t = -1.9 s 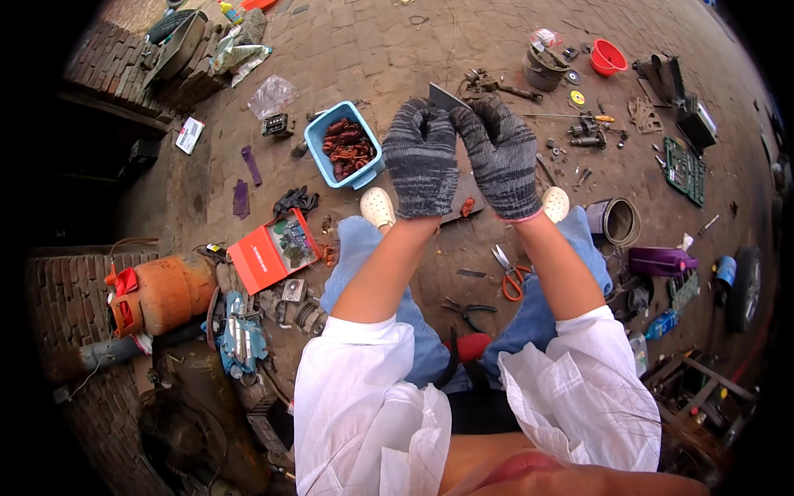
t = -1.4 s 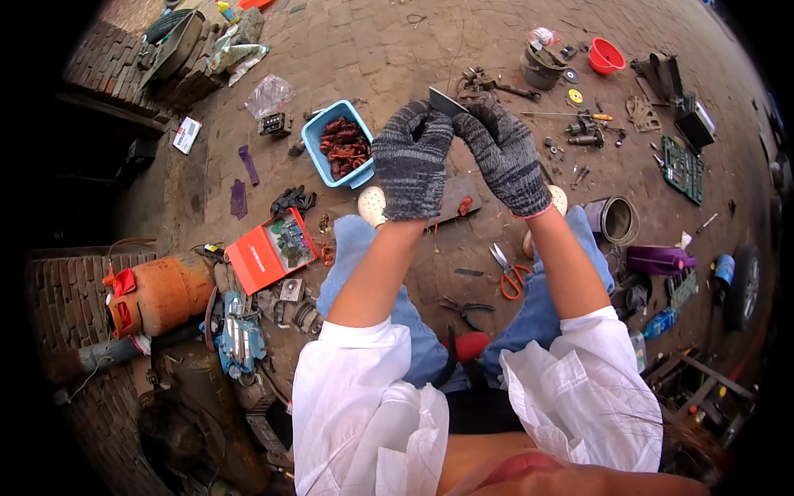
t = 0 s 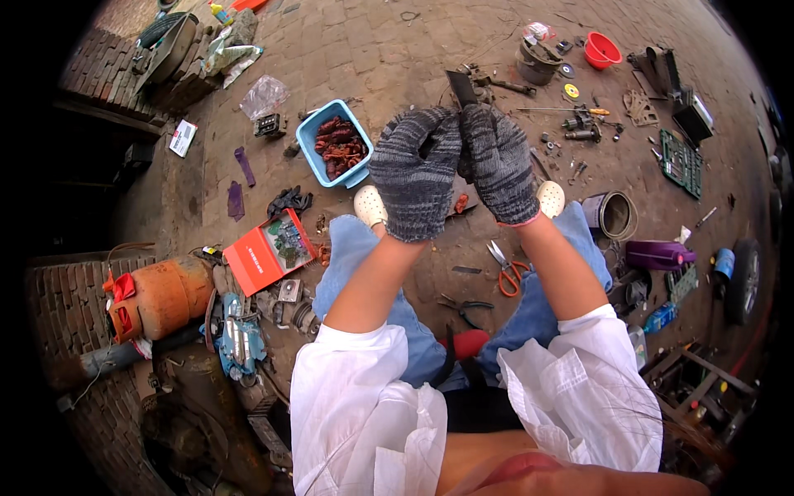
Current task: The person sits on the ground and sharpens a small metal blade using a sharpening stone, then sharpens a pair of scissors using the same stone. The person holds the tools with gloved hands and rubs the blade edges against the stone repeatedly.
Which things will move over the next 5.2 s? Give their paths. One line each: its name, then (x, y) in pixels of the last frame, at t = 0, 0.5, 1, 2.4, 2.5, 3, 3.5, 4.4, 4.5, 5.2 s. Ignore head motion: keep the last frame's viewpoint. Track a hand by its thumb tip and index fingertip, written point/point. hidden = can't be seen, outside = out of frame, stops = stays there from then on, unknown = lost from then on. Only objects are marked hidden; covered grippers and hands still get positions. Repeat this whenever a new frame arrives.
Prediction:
small flat metal blade: (462, 88) (480, 81) (470, 92) (528, 69) (527, 69) (515, 75) (456, 119) (442, 115) (445, 112) (532, 68)
small bundle of copper wire: hidden hidden hidden (474, 115) (476, 114) (459, 107) hidden hidden hidden hidden
left hand: (454, 131)/(445, 119) (461, 132)/(451, 117) (454, 136)/(444, 119) (470, 129)/(472, 114) (468, 131)/(472, 116) (450, 124)/(444, 111) (439, 128)/(433, 114) (434, 132)/(428, 122) (437, 131)/(429, 122) (448, 133)/(439, 122)
right hand: (467, 128)/(459, 119) (475, 119)/(464, 115) (460, 134)/(459, 118) (507, 95)/(500, 88) (506, 94)/(499, 87) (501, 112)/(501, 100) (456, 142)/(467, 132) (452, 135)/(453, 142) (455, 133)/(454, 140) (523, 109)/(531, 82)

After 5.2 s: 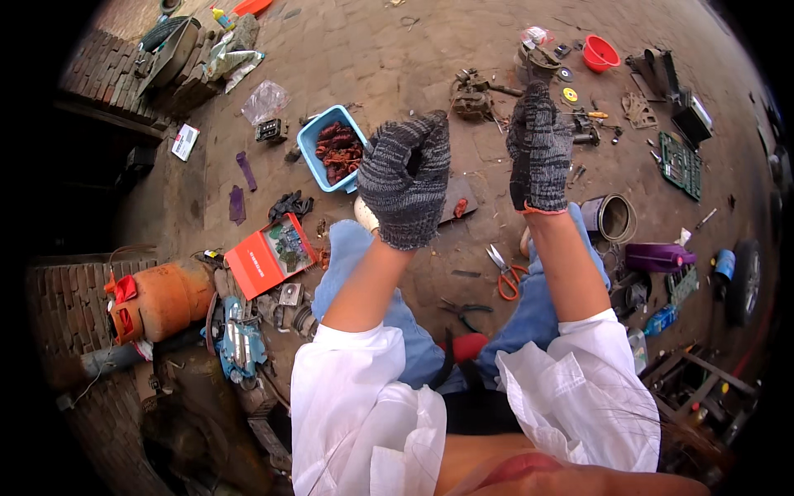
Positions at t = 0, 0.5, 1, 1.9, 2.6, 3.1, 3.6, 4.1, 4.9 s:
small flat metal blade: (528, 72) (457, 124) (494, 84) (507, 80) (520, 99) (533, 92) (587, 83) (521, 86) (520, 91)
left hand: (444, 137)/(435, 127) (434, 128)/(422, 120) (452, 139)/(438, 130) (453, 142)/(443, 127) (448, 132)/(449, 122) (460, 138)/(457, 127) (465, 139)/(455, 129) (462, 139)/(457, 119) (456, 130)/(480, 134)
right hand: (519, 113)/(528, 87) (469, 143)/(465, 151) (497, 116)/(487, 117) (501, 113)/(496, 119) (480, 120)/(477, 110) (489, 121)/(486, 110) (536, 91)/(534, 89) (487, 117)/(482, 108) (494, 120)/(488, 104)

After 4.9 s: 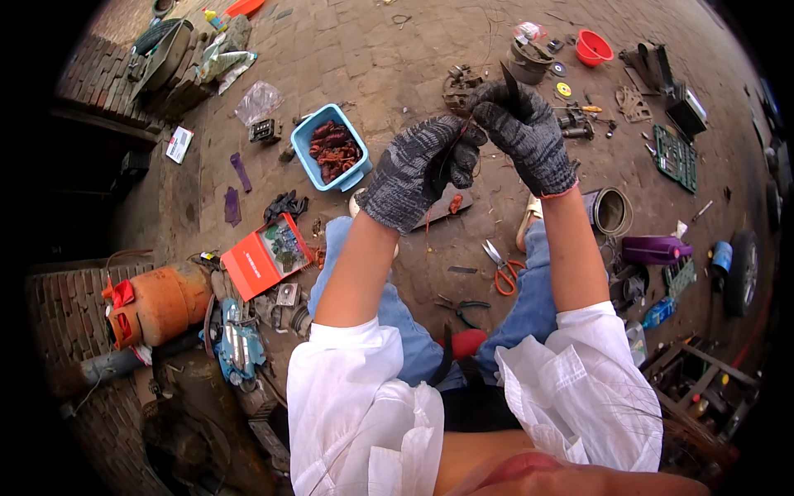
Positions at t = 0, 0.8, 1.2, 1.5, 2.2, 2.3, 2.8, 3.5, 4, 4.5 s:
small flat metal blade: (511, 86) (511, 75) (506, 76) (463, 102) (442, 115) (439, 114) (453, 128) (447, 128) (441, 122) (443, 121)
small bundle of copper wire: (462, 130) (473, 109) (461, 109) hidden hidden hidden hidden hidden (417, 162) (415, 163)
left hand: (448, 126)/(472, 129) (452, 139)/(457, 122) (445, 128)/(445, 116) (430, 131)/(426, 115) (435, 136)/(428, 121) (436, 134)/(432, 120) (442, 144)/(438, 128) (445, 144)/(430, 124) (437, 140)/(426, 120) (438, 143)/(426, 124)
right hand: (486, 115)/(479, 99) (487, 103)/(482, 98) (486, 105)/(481, 101) (466, 126)/(464, 119) (449, 139)/(450, 128) (449, 134)/(450, 127) (460, 147)/(459, 135) (453, 156)/(453, 139) (450, 148)/(452, 133) (450, 146)/(451, 135)

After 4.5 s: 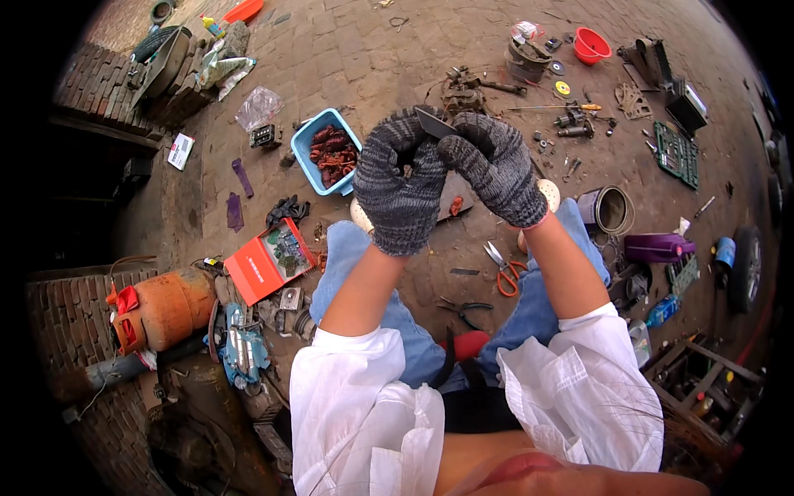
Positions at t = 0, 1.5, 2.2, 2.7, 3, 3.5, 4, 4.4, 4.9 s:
small flat metal blade: (435, 125) (447, 94) (442, 107) (447, 105) (447, 106) (524, 52) (509, 71) (516, 70) (525, 69)
small bundle of copper wire: (408, 169) hidden hidden hidden hidden (512, 146) (470, 117) (464, 114) (473, 111)
left hand: (431, 148)/(419, 129) (439, 119)/(438, 109) (435, 123)/(433, 115) (439, 128)/(436, 112) (440, 131)/(436, 116) (484, 156)/(483, 144) (452, 137)/(448, 121) (447, 137)/(444, 122) (455, 128)/(456, 109)
right hand: (442, 150)/(444, 139) (440, 139)/(437, 108) (451, 133)/(442, 129) (454, 141)/(447, 126) (454, 140)/(452, 131) (520, 76)/(509, 94) (489, 105)/(488, 96) (478, 106)/(470, 95) (494, 98)/(488, 89)

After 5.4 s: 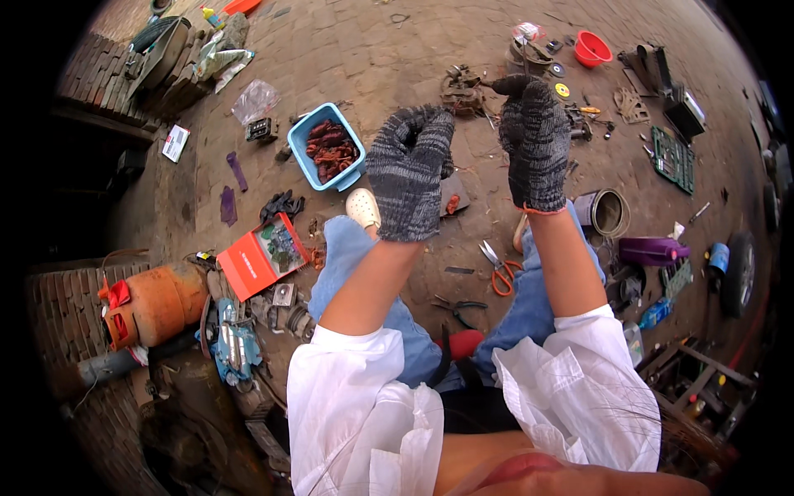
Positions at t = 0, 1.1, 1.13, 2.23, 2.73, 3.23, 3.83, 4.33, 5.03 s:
small flat metal blade: (526, 64) (482, 84) (484, 88) (440, 129) (440, 129) (437, 131) (485, 87) (488, 82) (482, 89)
small bundle of copper wire: hidden (491, 141) (473, 129) (453, 118) (453, 118) (455, 117) (463, 127) (465, 115) (461, 111)
left hand: (443, 123)/(441, 117) (478, 151)/(474, 143) (467, 143)/(465, 138) (437, 144)/(439, 127) (433, 145)/(436, 131) (440, 143)/(444, 125) (447, 142)/(457, 131) (451, 138)/(453, 129) (449, 136)/(449, 120)
right hand: (524, 88)/(501, 89) (497, 105)/(487, 116) (496, 107)/(486, 118) (456, 142)/(453, 140) (457, 144)/(454, 129) (457, 146)/(456, 140) (486, 117)/(477, 102) (479, 111)/(471, 100) (478, 114)/(471, 104)

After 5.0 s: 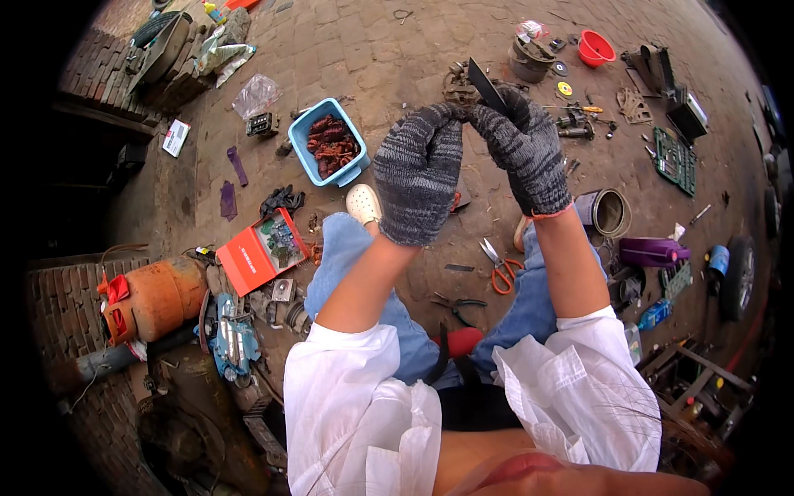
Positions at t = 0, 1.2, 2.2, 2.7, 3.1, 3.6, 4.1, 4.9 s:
small flat metal blade: (485, 86) (478, 78) (457, 205) (432, 178) stops
orange-handled scissors: (500, 267) (500, 267) (500, 267) (498, 259) (499, 262) (488, 268) (456, 164) (495, 86)
left hand: (451, 133)/(451, 117) (439, 119)/(449, 117) (323, 106)/(332, 103) (338, 106)/(349, 101) (336, 111)/(347, 109) (353, 102)/(363, 103) (405, 100)/(394, 81) (425, 135)/(437, 111)
right hand: (480, 112)/(474, 101) (483, 106)/(476, 93) (459, 210)/(463, 208) (508, 252)/(518, 256) (495, 275)/(505, 277) (481, 277)/(490, 278) (496, 199)/(497, 175) (462, 150)/(460, 134)

